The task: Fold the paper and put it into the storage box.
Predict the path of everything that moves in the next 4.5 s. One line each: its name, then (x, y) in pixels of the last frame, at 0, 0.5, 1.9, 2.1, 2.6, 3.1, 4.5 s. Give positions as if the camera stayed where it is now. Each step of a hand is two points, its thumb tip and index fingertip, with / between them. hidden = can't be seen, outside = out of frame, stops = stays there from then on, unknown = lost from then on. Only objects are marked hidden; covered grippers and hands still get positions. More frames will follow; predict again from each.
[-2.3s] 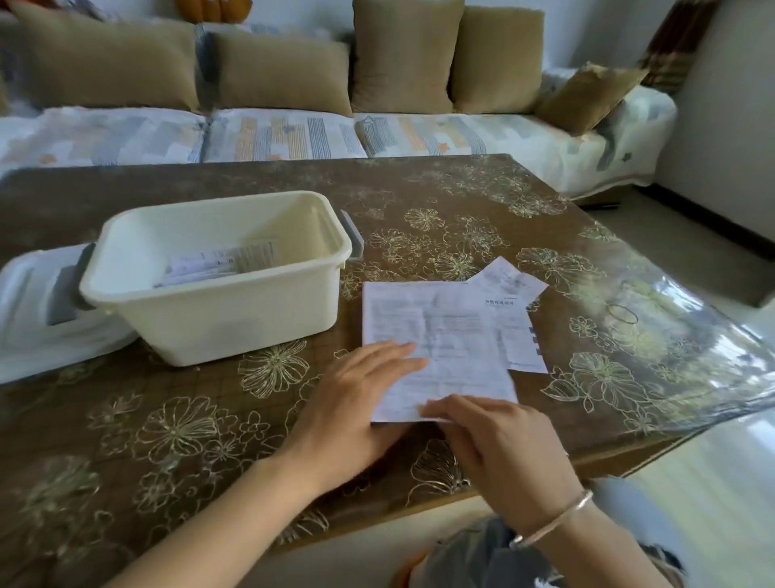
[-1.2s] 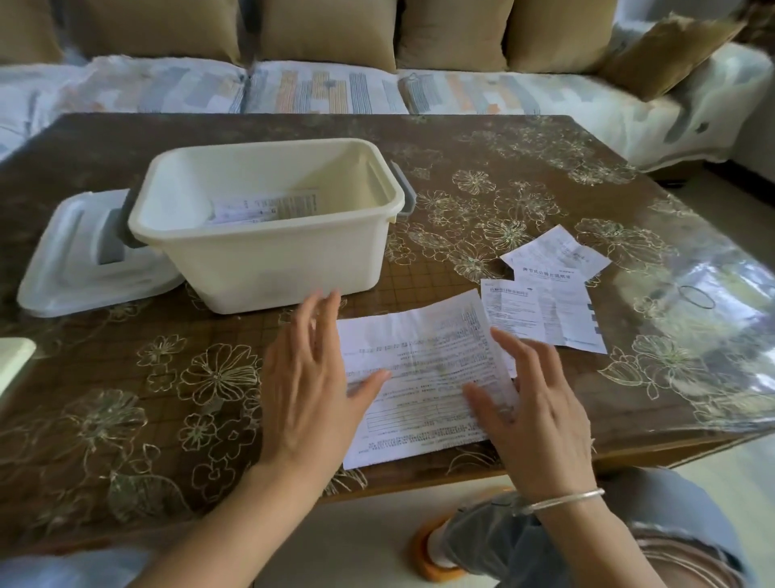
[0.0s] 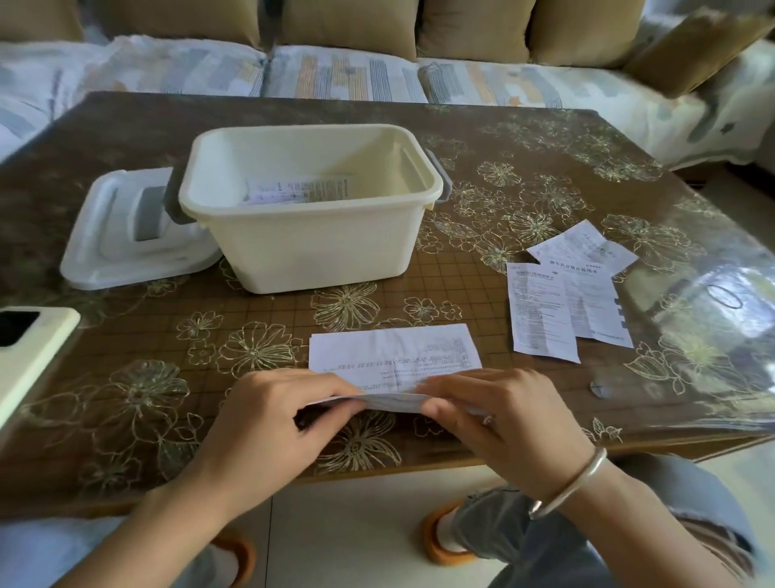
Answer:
large printed paper leaflet: (395, 370) (394, 364) (379, 361) (379, 359) (364, 380) (355, 370) (356, 396)
left hand: (363, 399)/(368, 395) (346, 355)/(335, 344) (354, 372)/(342, 393) (349, 381)/(354, 387) (358, 351)/(348, 320) (351, 332)/(336, 320) (346, 368)/(353, 389)
right hand: (422, 394)/(417, 391) (438, 352)/(468, 311) (399, 392)/(400, 344) (403, 378)/(401, 342) (407, 360)/(380, 318) (383, 367)/(352, 335) (375, 351)/(359, 377)

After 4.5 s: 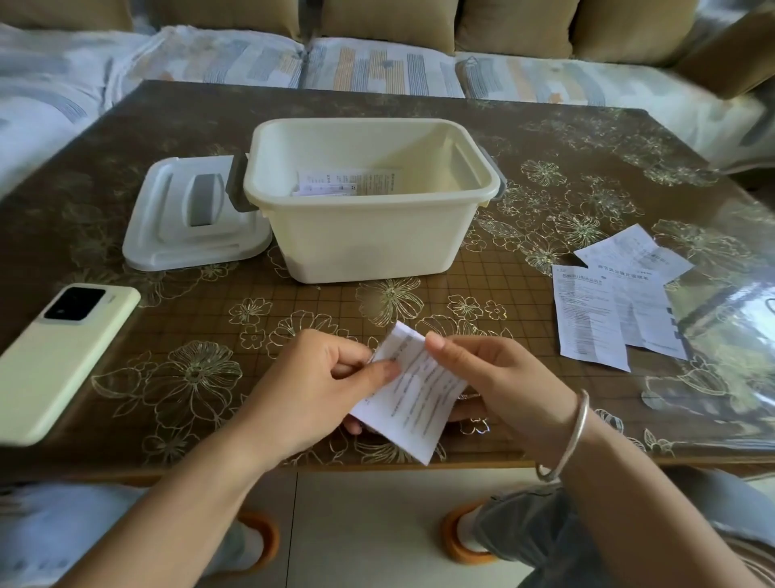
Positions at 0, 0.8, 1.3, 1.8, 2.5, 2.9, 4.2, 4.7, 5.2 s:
large printed paper leaflet: (409, 390) (426, 372) (365, 340) (373, 310) (352, 163) (337, 99) hidden (373, 155) (370, 158)
left hand: (399, 362)/(404, 382) (413, 374)/(417, 360) (347, 339)/(355, 330) (355, 320)/(336, 263) (344, 191)/(345, 180) (319, 89)/(325, 100) (294, 111)/(308, 111) unknown
right hand: (434, 346)/(411, 372) (460, 299)/(471, 356) (457, 301)/(445, 282) (402, 334)/(395, 294) (385, 193)/(386, 198) (341, 133)/(339, 134) unknown

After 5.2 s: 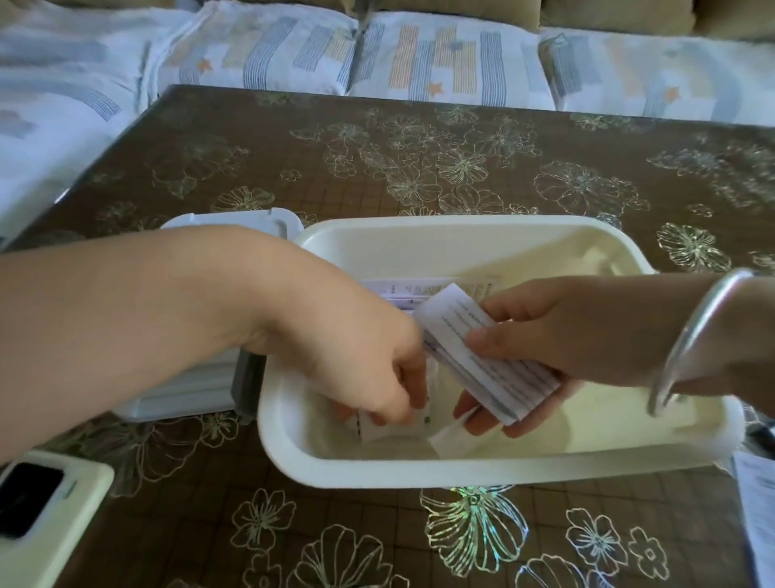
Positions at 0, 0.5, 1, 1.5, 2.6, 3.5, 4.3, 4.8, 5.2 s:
large printed paper leaflet: (487, 354) (487, 348) (496, 408) (425, 435) (386, 444) (386, 444) hidden hidden hidden
narrow printed paper leaflet: (758, 509) (758, 509) (758, 509) (758, 509) (758, 509) outside (555, 573) (548, 572) outside
left hand: (411, 421)/(425, 416) (417, 407)/(403, 404) (388, 362)/(412, 393) (369, 247)/(415, 291) (327, 249)/(367, 264) (716, 560)/(774, 555) outside outside outside
right hand: (457, 332)/(451, 361) (458, 351)/(454, 359) (465, 410)/(477, 410) (398, 432)/(418, 401) (442, 391)/(437, 409) outside outside outside outside

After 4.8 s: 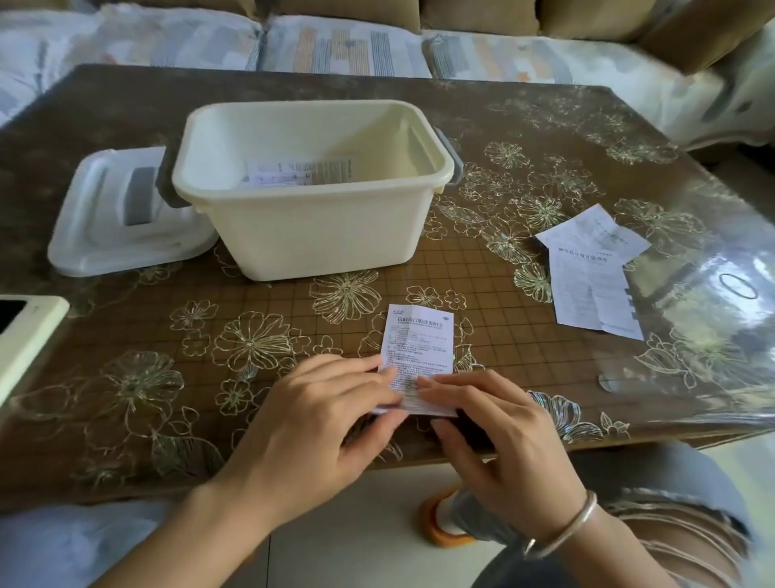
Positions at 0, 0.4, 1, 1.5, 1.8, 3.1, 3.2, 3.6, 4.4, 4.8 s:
narrow printed paper leaflet: (417, 360) (412, 371) (406, 363) (405, 367) (406, 365) (406, 363) (408, 364) (409, 364) (374, 350) (364, 374)
left hand: (407, 414)/(401, 399) (393, 373)/(377, 390) (382, 362)/(365, 369) (379, 365)/(381, 328) (381, 371)/(384, 338) (394, 385)/(376, 284) (398, 385)/(394, 286) (408, 359)/(409, 308) (344, 352)/(359, 335) (320, 366)/(350, 365)
right hand: (438, 411)/(423, 392) (448, 372)/(448, 369) (423, 351)/(439, 316) (424, 350)/(419, 345) (399, 383)/(413, 350) (407, 365)/(456, 332) (409, 368)/(454, 341) (412, 362)/(432, 344) (398, 350)/(399, 351) (386, 362)/(384, 367)

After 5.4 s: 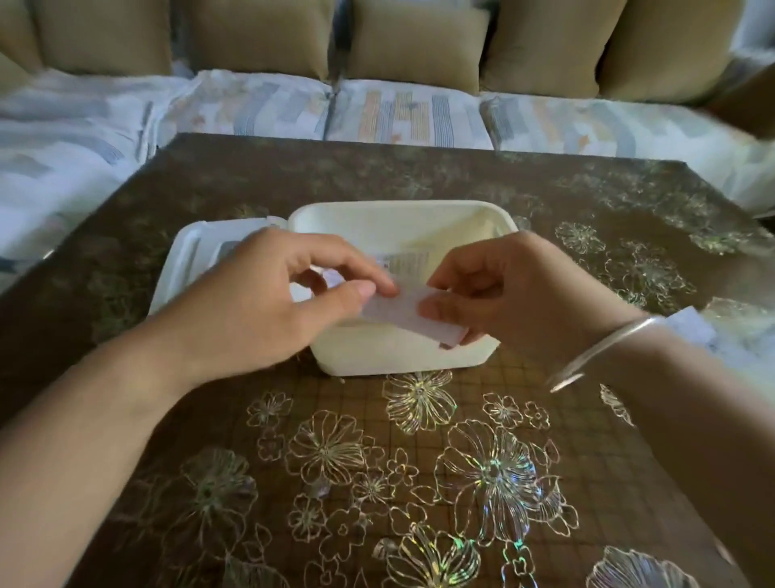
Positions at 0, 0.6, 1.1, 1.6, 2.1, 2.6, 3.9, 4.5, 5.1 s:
narrow printed paper leaflet: (406, 308) (363, 287) (355, 334) (339, 345) hidden hidden hidden hidden hidden
paper leaflet with bold title and dark edge marks: (745, 358) (745, 358) (745, 358) (745, 358) (745, 358) (745, 358) (598, 499) (597, 502) (590, 547)
left hand: (376, 280)/(402, 288) (325, 215)/(334, 221) (329, 222)/(335, 228) (330, 222)/(336, 227) (330, 223)/(336, 228) (328, 200)/(335, 208) (534, 551)/(520, 467) (487, 484)/(511, 460) (496, 488)/(486, 482)
right hand: (418, 305)/(423, 307) (358, 284)/(371, 289) (345, 331)/(361, 327) (329, 336)/(341, 326) (365, 304)/(424, 343) (408, 249)/(415, 268) (542, 533)/(540, 470) (544, 553)/(545, 490) (549, 489)/(584, 439)

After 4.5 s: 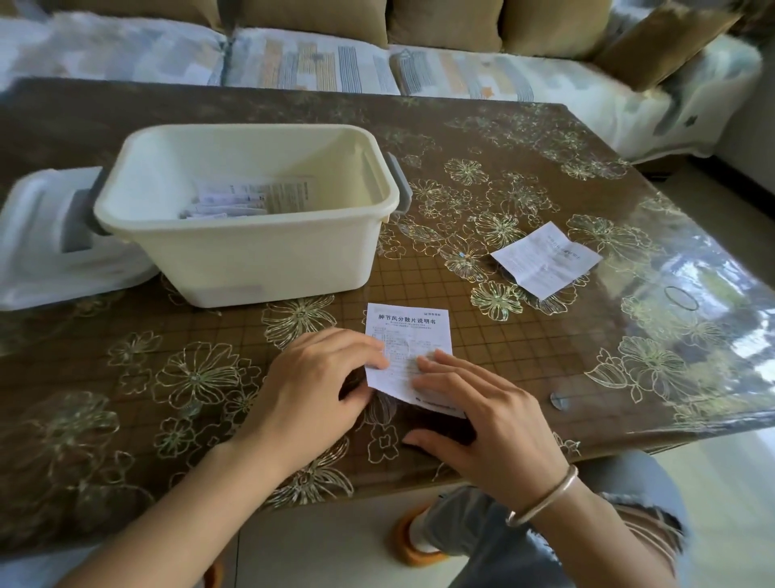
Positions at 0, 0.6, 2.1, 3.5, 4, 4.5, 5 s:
paper leaflet with bold title and dark edge marks: (412, 356) (396, 382) (391, 391) (361, 391) (348, 405) (347, 406) (329, 385)
left hand: (366, 389)/(385, 364) (366, 385)/(356, 382) (360, 414)/(374, 372) (338, 408)/(350, 378) (342, 399)/(336, 376) (344, 399)/(343, 395) (327, 384)/(332, 378)
right hand: (404, 430)/(413, 382) (411, 378)/(443, 332) (463, 383)/(440, 359) (408, 399)/(391, 394) (386, 391)/(396, 373) (375, 402)/(359, 392) (367, 375)/(350, 372)

